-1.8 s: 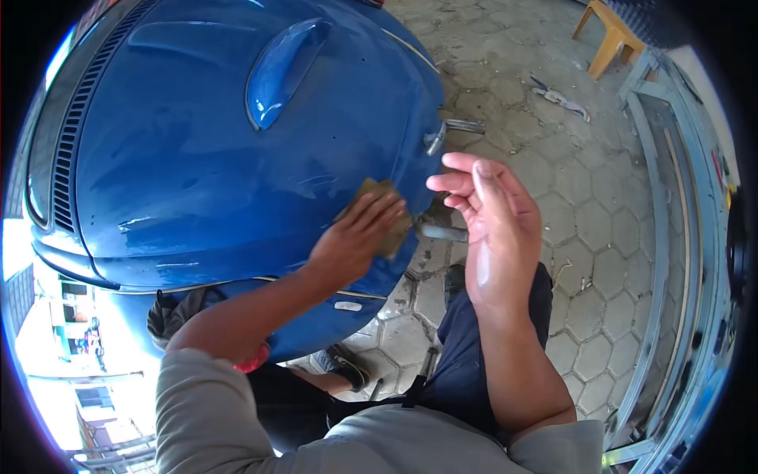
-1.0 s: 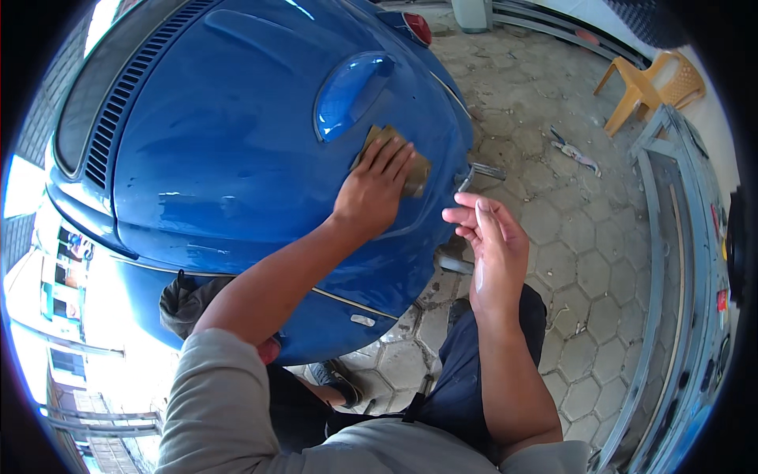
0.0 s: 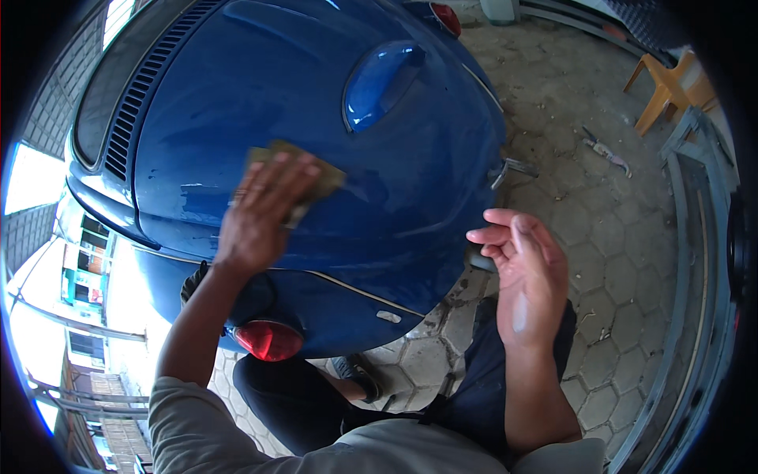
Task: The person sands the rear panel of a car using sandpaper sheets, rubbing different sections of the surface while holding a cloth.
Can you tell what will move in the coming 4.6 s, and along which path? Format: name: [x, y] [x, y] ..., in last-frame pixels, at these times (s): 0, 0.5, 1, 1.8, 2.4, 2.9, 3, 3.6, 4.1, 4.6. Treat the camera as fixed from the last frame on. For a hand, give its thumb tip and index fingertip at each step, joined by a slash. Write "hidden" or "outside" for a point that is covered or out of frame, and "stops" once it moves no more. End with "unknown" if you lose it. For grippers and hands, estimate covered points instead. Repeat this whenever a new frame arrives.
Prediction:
folded brown and gray sandpaper sheet: [291, 181] [419, 203] [284, 252] [254, 250] [427, 235] [276, 263] [302, 266] [260, 255] [407, 239] [247, 249]
left hand: [274, 209]/[310, 166] [409, 229]/[447, 200] [277, 273]/[308, 239] [252, 271]/[287, 244] [416, 256]/[450, 227] [267, 286]/[304, 264] [294, 286]/[333, 266] [250, 275]/[281, 250] [403, 265]/[437, 235] [247, 272]/[275, 247]
right hand: [527, 216]/[494, 213] [503, 201]/[478, 202] [539, 231]/[503, 225] [537, 226]/[507, 221] [526, 210]/[503, 206] [547, 232]/[518, 216] [541, 227]/[512, 215] [527, 223]/[501, 215] [508, 209]/[484, 209] [521, 222]/[494, 219]

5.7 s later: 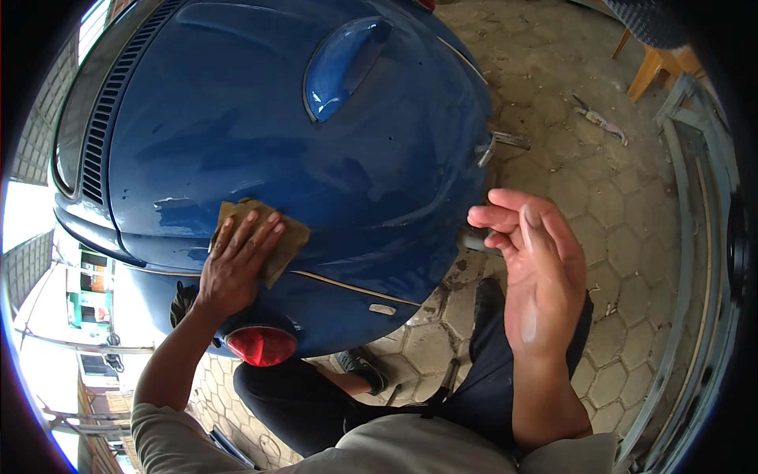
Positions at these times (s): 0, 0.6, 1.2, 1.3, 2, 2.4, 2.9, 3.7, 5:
folded brown and gray sandpaper sheet: [259, 241] [412, 124] [396, 195] [425, 162] [362, 213] [354, 259] [256, 108] [195, 43] [226, 18]
left hand: [256, 263]/[285, 224] [411, 154]/[429, 115] [391, 227]/[424, 185] [425, 190]/[444, 151] [355, 247]/[362, 213] [327, 261]/[353, 248] [341, 357]/[359, 324] [283, 357]/[292, 326] [282, 365]/[286, 340]
right hand: [535, 204]/[496, 193] [501, 180]/[479, 179] [582, 212]/[543, 191] [576, 203]/[539, 186] [477, 189]/[463, 180] [353, 265]/[349, 247] [261, 136]/[250, 93] [190, 63]/[203, 22] [219, 35]/[235, 24]

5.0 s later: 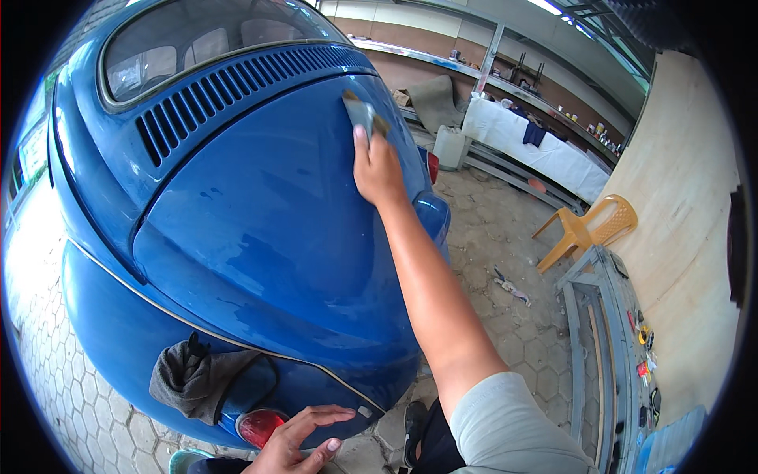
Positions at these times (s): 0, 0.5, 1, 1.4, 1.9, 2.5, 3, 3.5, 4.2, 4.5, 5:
folded brown and gray sandpaper sheet: [365, 117] [373, 118] [393, 198] [385, 201] [384, 166] [331, 218] [329, 119] [322, 103] [336, 99] [259, 217] [265, 217]
left hand: [339, 443]/[348, 419] [351, 437]/[365, 415] [350, 448]/[366, 424] [354, 448]/[369, 424] [355, 454]/[370, 429] [362, 456]/[373, 429] [357, 453]/[363, 421] [282, 406]/[277, 372] [210, 268]/[155, 219] [169, 269]/[141, 229] [160, 259]/[136, 223]
right hand: [357, 129]/[357, 124] [365, 124]/[363, 121] [383, 212]/[392, 184] [367, 217]/[376, 185] [372, 181]/[376, 150] [317, 252]/[310, 205] [312, 136]/[319, 102] [302, 118]/[310, 84] [315, 107]/[330, 81] [250, 262]/[237, 213] [260, 263]/[249, 212]

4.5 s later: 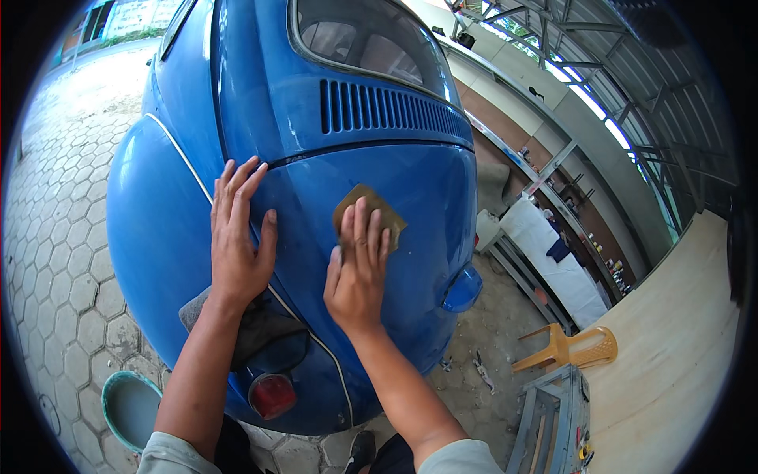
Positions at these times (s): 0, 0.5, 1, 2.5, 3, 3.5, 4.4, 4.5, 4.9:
folded brown and gray sandpaper sheet: [368, 220] [373, 223] [366, 203] [357, 183] [358, 200] [370, 249] [358, 182] [359, 222] [334, 180]
left hand: [264, 214]/[265, 167] [263, 201]/[263, 158] [262, 205]/[261, 161] [272, 209]/[271, 157] [279, 208]/[277, 155] [278, 203]/[277, 155] [263, 192]/[272, 162] [259, 191]/[268, 163] [256, 183]/[263, 155]
right hand: [340, 249]/[352, 207] [347, 255]/[363, 212] [333, 229]/[352, 188] [332, 225]/[343, 176] [338, 236]/[341, 191] [351, 277]/[354, 233] [335, 228]/[340, 176] [343, 264]/[342, 213] [319, 229]/[311, 174]

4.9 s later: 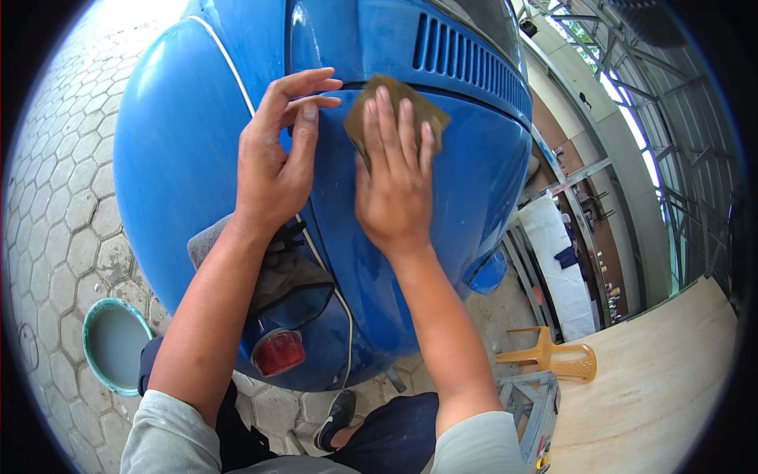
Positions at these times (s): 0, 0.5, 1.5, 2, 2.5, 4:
folded brown and gray sandpaper sheet: [396, 122] [393, 202] [496, 151] [454, 237] [440, 254] [390, 137]
left hand: [312, 102]/[327, 73] [307, 104]/[321, 74] [311, 104]/[332, 84] [401, 195]/[419, 156] [444, 227]/[426, 218] [325, 135]/[347, 112]
right hand: [364, 171]/[374, 109] [371, 233]/[375, 178] [494, 166]/[509, 146] [477, 243]/[446, 242] [459, 305]/[432, 261] [384, 151]/[407, 107]

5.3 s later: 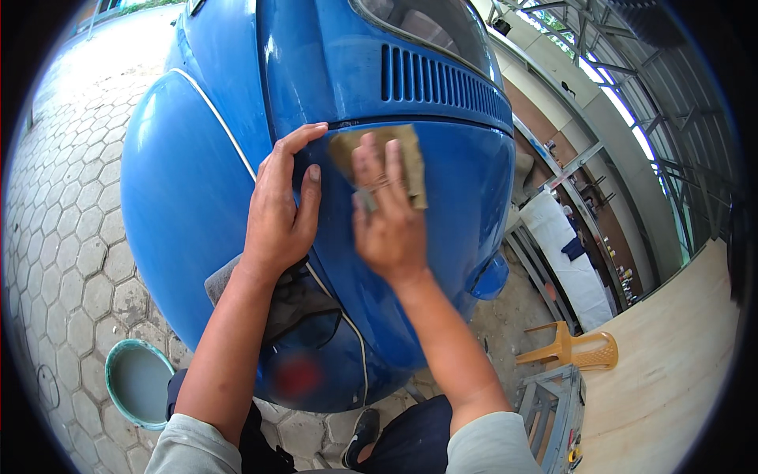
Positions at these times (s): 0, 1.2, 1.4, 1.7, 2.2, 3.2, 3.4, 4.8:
folded brown and gray sandpaper sheet: [381, 167] [504, 152] [482, 155] [484, 149] [460, 169] [349, 182] [341, 195] [374, 249]
left hand: [311, 167]/[321, 129] [312, 169]/[325, 132] [312, 166]/[325, 131] [308, 168]/[323, 134] [248, 147]/[255, 117] [231, 142]/[246, 114] [227, 144]/[242, 117] [286, 150]/[298, 129]
right hand: [371, 192]/[379, 141] [485, 148]/[494, 143] [458, 155]/[481, 136] [463, 149]/[479, 126] [431, 176]/[453, 147] [336, 222]/[333, 163] [333, 233]/[325, 175] [363, 278]/[361, 230]

